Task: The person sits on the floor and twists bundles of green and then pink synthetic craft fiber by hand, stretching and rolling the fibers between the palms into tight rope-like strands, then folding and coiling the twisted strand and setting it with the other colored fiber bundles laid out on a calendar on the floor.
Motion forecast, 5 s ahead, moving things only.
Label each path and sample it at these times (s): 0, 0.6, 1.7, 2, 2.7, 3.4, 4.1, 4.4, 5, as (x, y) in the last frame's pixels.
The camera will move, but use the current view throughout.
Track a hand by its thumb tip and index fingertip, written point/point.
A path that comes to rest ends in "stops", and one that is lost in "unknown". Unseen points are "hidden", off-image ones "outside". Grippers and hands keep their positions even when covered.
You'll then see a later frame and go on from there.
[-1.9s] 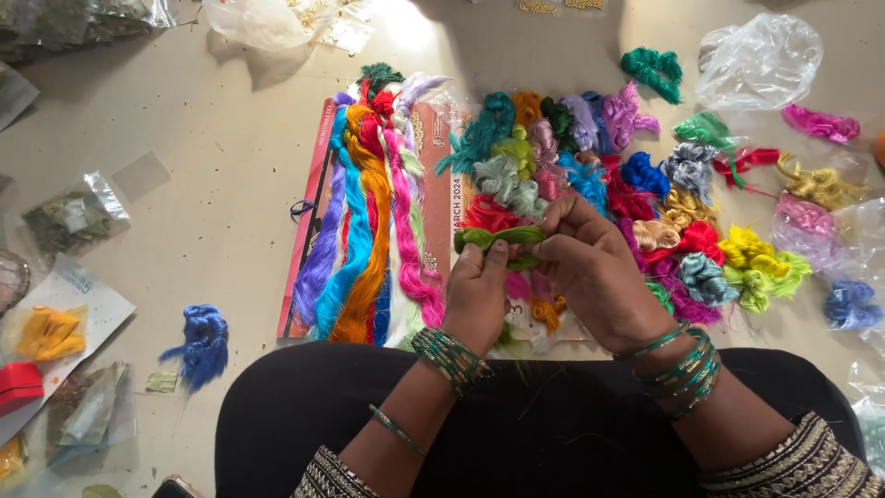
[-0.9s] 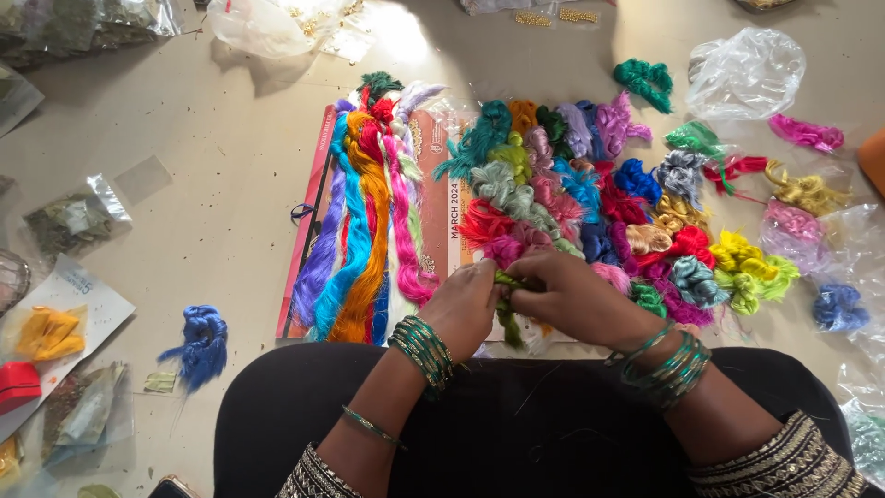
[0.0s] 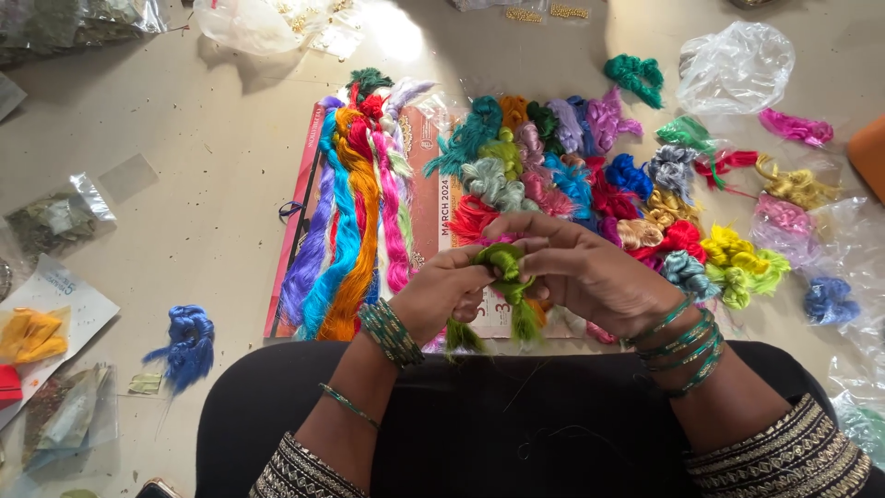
olive green fiber bundle: (503, 266) (499, 262) (521, 242) (529, 229) (543, 226) (557, 209) (574, 203) (580, 205) (553, 211)
left hand: (490, 270)/(497, 271) (484, 265)/(494, 256) (493, 261)/(504, 274) (500, 257)/(506, 249) (489, 262)/(499, 270) (487, 237)/(502, 235) (497, 246)/(495, 230) (491, 271)/(505, 240) (478, 231)/(475, 250)
right hand: (519, 261)/(493, 237) (504, 275)/(481, 259) (543, 201)/(519, 221) (546, 197)/(521, 219) (595, 180)/(572, 192) (620, 169)/(595, 179) (654, 153)/(627, 165) (660, 152)/(632, 161) (618, 156)/(587, 170)

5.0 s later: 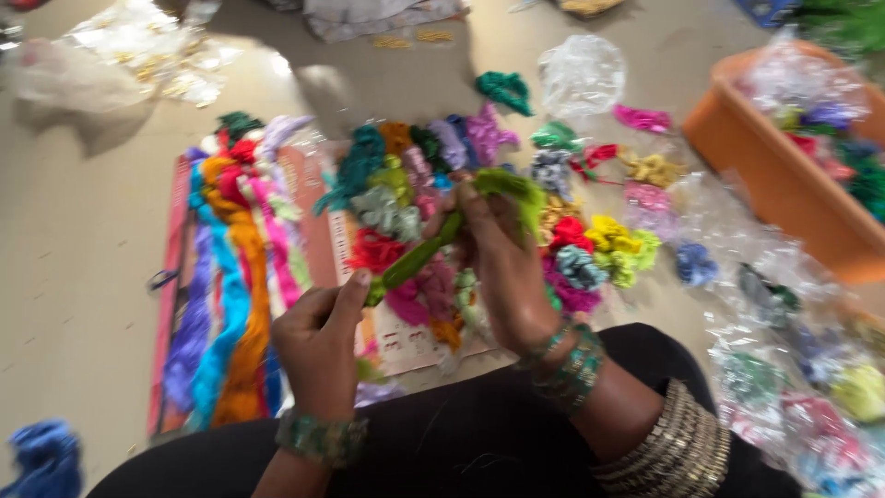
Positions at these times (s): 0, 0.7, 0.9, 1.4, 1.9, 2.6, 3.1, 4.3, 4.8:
olive green fiber bundle: (429, 249) (431, 244) (436, 244) (457, 243) (436, 252) (443, 245) (382, 357) (401, 300) (397, 316)
left hand: (360, 280)/(362, 299) (369, 285)/(370, 277) (365, 287)/(371, 276) (389, 308)/(395, 292) (378, 356)/(379, 300) (340, 312)/(349, 339) (350, 301)/(377, 304) (397, 317)/(381, 295) (376, 303)/(384, 308)
right hand: (473, 190)/(449, 205) (479, 180)/(462, 199) (488, 182)/(471, 197) (522, 161)/(505, 173) (453, 197)/(434, 210) (527, 184)/(518, 172) (402, 387)/(342, 387) (398, 272)/(390, 273) (404, 290)/(384, 248)

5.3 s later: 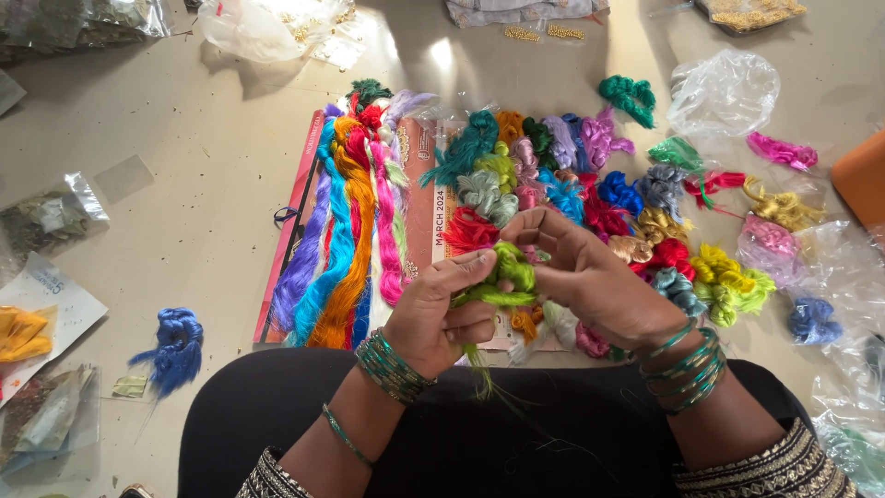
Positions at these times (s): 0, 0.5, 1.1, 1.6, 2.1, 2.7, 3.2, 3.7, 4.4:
olive green fiber bundle: (506, 275) (511, 258) (545, 234) (531, 223) (511, 252) (500, 282) (507, 270) (506, 279) (515, 264)
left hand: (481, 252)/(501, 276) (471, 251)/(490, 252) (485, 272)/(502, 287) (453, 246)/(469, 263) (428, 244)/(440, 257) (473, 271)/(478, 280) (492, 289)/(507, 284) (498, 296)/(510, 257) (492, 277)/(501, 267)
right hand: (523, 277)/(505, 239) (527, 260)/(507, 230) (558, 227)/(546, 202) (571, 217)/(563, 199) (548, 248)/(541, 241) (503, 287)/(489, 265) (517, 271)/(494, 233) (506, 292)/(477, 263) (555, 224)/(532, 222)

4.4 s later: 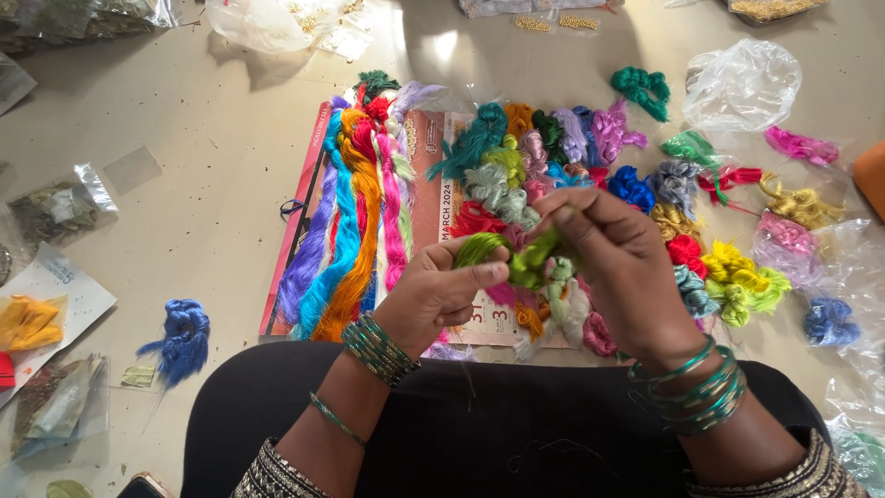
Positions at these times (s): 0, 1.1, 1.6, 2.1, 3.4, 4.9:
olive green fiber bundle: (519, 259) (548, 270) (521, 259) (521, 241) (510, 280) (508, 271)
left hand: (495, 272)/(504, 262) (531, 300)/(536, 304) (488, 267)/(494, 290) (429, 237)/(436, 254) (497, 268)/(507, 286) (498, 273)/(494, 272)
right hand: (559, 218)/(536, 216) (582, 209)/(565, 209) (559, 265)/(545, 253) (571, 252)/(565, 240) (522, 252)/(502, 239) (513, 282)/(503, 230)

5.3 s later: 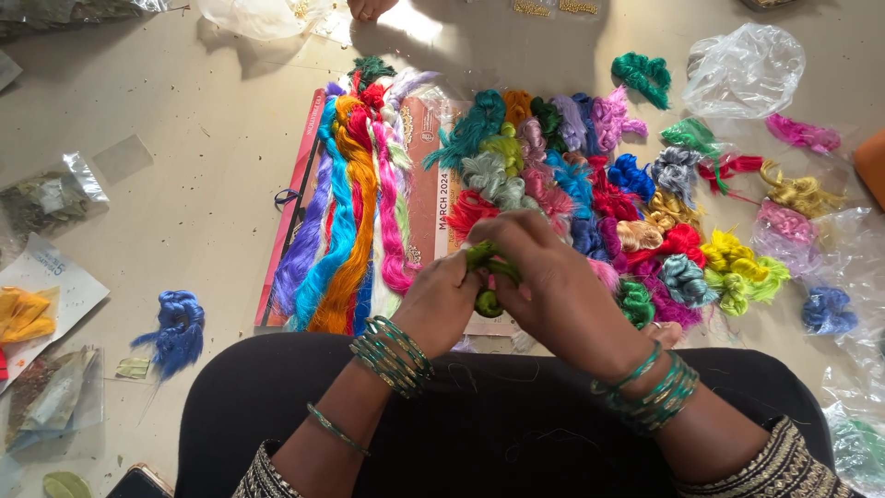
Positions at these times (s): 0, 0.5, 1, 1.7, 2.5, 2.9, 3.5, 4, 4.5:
olive green fiber bundle: (487, 271) (487, 278) (507, 258) (509, 261) (515, 259) (510, 264) (506, 250) (515, 238) (584, 196)
left hand: (480, 272)/(471, 274) (489, 282)/(474, 274) (505, 263)/(491, 228) (489, 242)/(500, 246) (492, 246)/(511, 249) (487, 246)/(509, 249) (479, 248)/(493, 249) (484, 257)/(487, 257) (480, 268)/(489, 251)
right hand: (491, 282)/(481, 231) (495, 280)/(482, 249) (520, 253)/(510, 253) (526, 246)/(506, 236) (536, 245)/(523, 228) (526, 249)/(509, 234) (542, 224)/(533, 219) (563, 212)/(554, 209) (608, 193)/(601, 173)

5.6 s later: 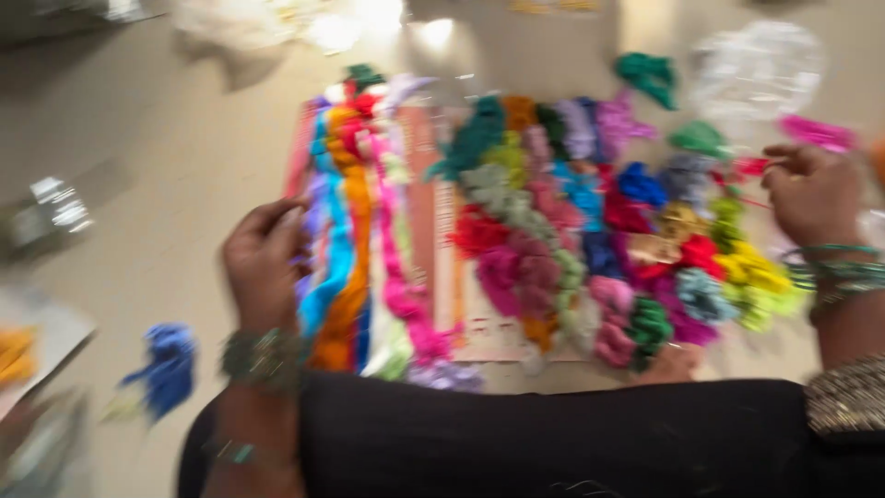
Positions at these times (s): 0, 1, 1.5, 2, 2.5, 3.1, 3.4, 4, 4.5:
bright pink fiber bundle: (387, 256) (395, 250) (396, 275) (415, 219) (509, 293) (557, 293) (556, 290) (672, 325) (629, 271)
left hand: (295, 214)/(303, 205) (365, 210)/(376, 204) (392, 221)/(402, 218) (398, 224)/(409, 225) (507, 286)/(498, 249) (478, 243)/(485, 241) (471, 238)/(471, 234) (536, 295)/(530, 222) (519, 272)/(526, 279)
right hand: (773, 174)/(768, 161) (396, 172)/(379, 158) (385, 176)/(372, 166) (445, 162)/(444, 149) (531, 226)/(511, 190) (540, 253)/(526, 208) (525, 262)/(515, 274) (583, 229)/(557, 255) (643, 234)/(651, 214)

